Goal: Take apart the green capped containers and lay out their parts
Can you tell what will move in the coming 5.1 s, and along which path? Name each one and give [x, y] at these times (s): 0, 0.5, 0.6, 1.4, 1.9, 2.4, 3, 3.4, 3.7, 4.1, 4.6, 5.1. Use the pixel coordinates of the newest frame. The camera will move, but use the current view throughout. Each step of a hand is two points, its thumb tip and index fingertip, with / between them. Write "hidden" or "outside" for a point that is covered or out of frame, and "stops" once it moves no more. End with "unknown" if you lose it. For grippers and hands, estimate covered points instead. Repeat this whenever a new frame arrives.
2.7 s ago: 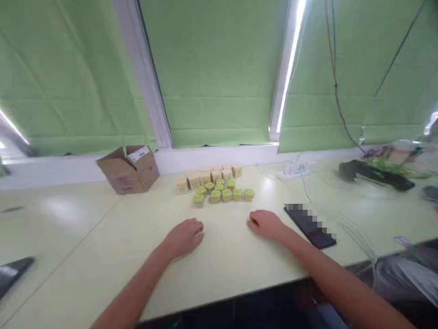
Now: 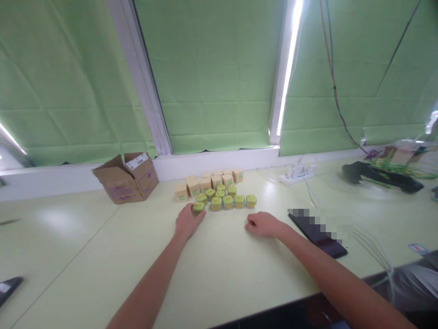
green container cap: [204, 210] [209, 214] [212, 216] [232, 229] [229, 231] [229, 231] [233, 227] [238, 220] [240, 221] [239, 223] [238, 232] [230, 235]
clear container cup: [205, 217] [211, 222] [213, 224] [231, 237] [229, 240] [229, 240] [226, 239] [216, 230] [208, 223] [206, 220] stops
white cylindrical insert: hidden hidden hidden hidden hidden hidden hidden [235, 225] [236, 226] [236, 229] [236, 238] [231, 234]
small yellow ring handle: hidden hidden [211, 210] [235, 223] [234, 226] [234, 226] [236, 221] [241, 214] hidden hidden hidden hidden
right hand: [248, 226]/[253, 228] [240, 225]/[242, 227] [238, 226]/[238, 225] [231, 242]/[232, 231] [234, 227]/[233, 235] [235, 226]/[232, 231] [237, 220]/[237, 226] [243, 212]/[243, 220] [243, 213]/[242, 221] [241, 215]/[241, 223] [236, 224]/[235, 230] [236, 226]/[235, 233]

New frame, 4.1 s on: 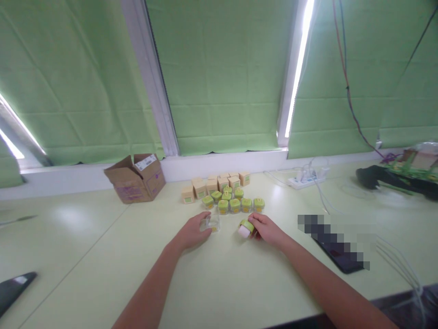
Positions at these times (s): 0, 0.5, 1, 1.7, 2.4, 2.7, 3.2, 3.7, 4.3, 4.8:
green container cap: [247, 227] [246, 236] [237, 238] [232, 235] [232, 233] [230, 232] [230, 230] [232, 230] [224, 224] [224, 224]
white cylindrical insert: [244, 232] [244, 242] [239, 237] [240, 234] [238, 234] [238, 235] [238, 233] [243, 225] [262, 214] [265, 214]
left hand: [210, 229]/[211, 213] [234, 244]/[245, 227] [235, 250]/[237, 236] [236, 243]/[237, 235] [234, 237]/[242, 231] [232, 240]/[239, 237] [233, 237]/[239, 229] [230, 238]/[234, 223] [223, 231]/[224, 218] [224, 231]/[224, 216]
right hand: [249, 218]/[249, 226] [244, 228]/[242, 234] [243, 229]/[243, 236] [240, 243]/[236, 232] [239, 244]/[231, 230] [239, 243]/[233, 234] [237, 240]/[233, 229] [241, 231]/[242, 221] [261, 218]/[261, 211] [264, 219]/[265, 209]

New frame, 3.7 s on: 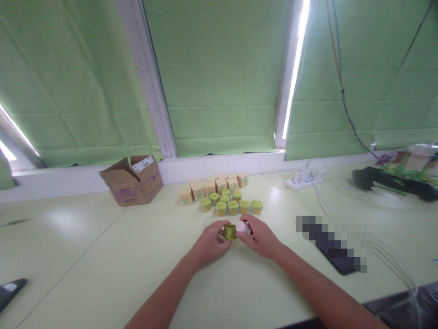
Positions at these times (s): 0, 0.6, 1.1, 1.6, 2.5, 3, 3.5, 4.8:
green container cap: [230, 232] [222, 227] [222, 226] [231, 234] [233, 241] [234, 239] stops
white cylindrical insert: [242, 228] [260, 216] [263, 215] [266, 218] stops
left hand: [229, 240]/[232, 225] [222, 234]/[222, 220] [222, 233]/[222, 219] [229, 243]/[233, 227] [235, 251]/[237, 237] [235, 249]/[236, 236] [235, 249]/[239, 235] [234, 246]/[239, 234]
right hand: [240, 234]/[240, 223] [259, 220]/[260, 213] [262, 221]/[263, 211] [242, 237]/[238, 234] [239, 243]/[240, 244] [239, 241]/[240, 244] [240, 241]/[240, 243] [239, 238]/[240, 238]

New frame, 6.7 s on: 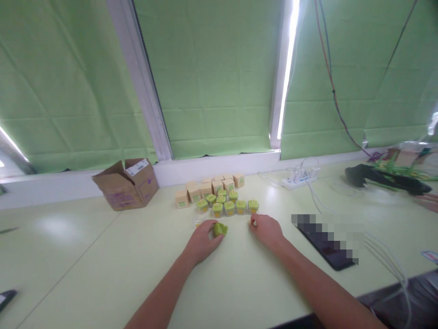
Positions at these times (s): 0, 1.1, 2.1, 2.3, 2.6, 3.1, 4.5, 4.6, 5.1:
green container cap: [220, 229] [191, 220] stops
green container cap: [202, 203] [202, 203] [204, 203] [204, 203] [215, 218] [224, 233] [242, 218] stops
clear container cup: [203, 209] [203, 209] [210, 220] [212, 222] [214, 225] [222, 240] [217, 229] [214, 228] [203, 223]
small yellow ring handle: hidden hidden hidden hidden hidden [225, 231] [246, 211] stops
left hand: [221, 235]/[220, 224] [195, 222]/[188, 222] [206, 207]/[202, 199] [207, 207]/[203, 200] [216, 224]/[214, 212] [223, 240]/[227, 224] [219, 234]/[220, 221] [216, 231]/[215, 219] [206, 225]/[204, 215]
right hand: [253, 224]/[254, 224] [255, 223]/[256, 221] [241, 235]/[240, 231] [241, 237]/[242, 236] [236, 250]/[237, 249] [232, 241]/[239, 242] [248, 212]/[245, 216] stops

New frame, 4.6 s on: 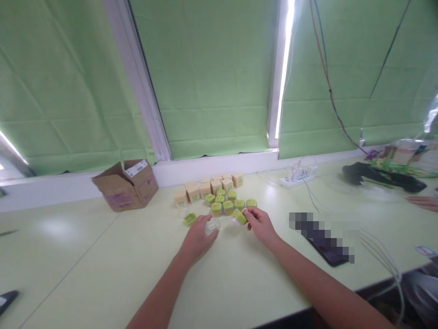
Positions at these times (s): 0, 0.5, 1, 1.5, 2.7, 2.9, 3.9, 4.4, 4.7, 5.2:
green container cap: [240, 217] [239, 217] [235, 232] [238, 239] [227, 233] stops
clear container cup: [212, 228] [202, 222] stops
white cylindrical insert: [235, 222] [235, 222] [233, 239] [236, 245] [233, 233] [233, 233] [230, 237] [230, 234] [229, 233] [243, 219]
small yellow ring handle: [244, 210] [244, 211] [238, 224] hidden hidden hidden hidden hidden hidden hidden
left hand: [215, 230]/[214, 218] [205, 225]/[203, 215] [219, 237]/[226, 218] [230, 252]/[240, 234] [228, 237]/[233, 230] [228, 235]/[234, 230] [227, 238]/[232, 239] [226, 240]/[232, 235] [229, 244]/[232, 232] [226, 242]/[227, 229]
right hand: [245, 211]/[243, 215] [245, 211]/[242, 216] [237, 222]/[238, 229] [236, 229]/[234, 237] [232, 243]/[227, 228] [233, 243]/[228, 229] [232, 244]/[224, 231] [230, 241]/[226, 231] [230, 240]/[226, 230] [241, 223]/[239, 215]

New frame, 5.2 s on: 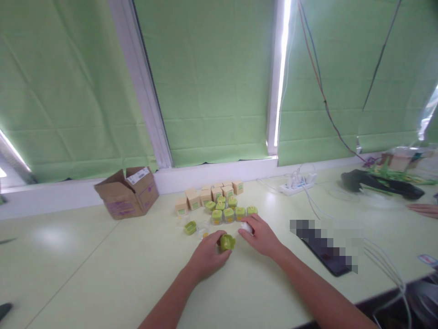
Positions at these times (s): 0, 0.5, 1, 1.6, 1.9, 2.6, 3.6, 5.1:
green container cap: [227, 242] [227, 241] [227, 240] [228, 245] [230, 250] [229, 249] [229, 245] [219, 237]
white cylindrical insert: [245, 227] [258, 225] [257, 230] [262, 231] [262, 231] [262, 231] [262, 231] hidden
left hand: [228, 251]/[229, 237] [228, 250]/[228, 236] [228, 249]/[227, 234] [231, 254]/[232, 239] [233, 263]/[235, 253] [231, 261]/[235, 243] [232, 255]/[236, 235] [220, 243]/[220, 233]
right hand: [242, 231]/[241, 223] [258, 230]/[259, 223] [258, 238]/[257, 230] [238, 248]/[238, 250] [235, 254]/[239, 254] [235, 252]/[237, 254] [233, 245]/[236, 246] [252, 228]/[252, 231]

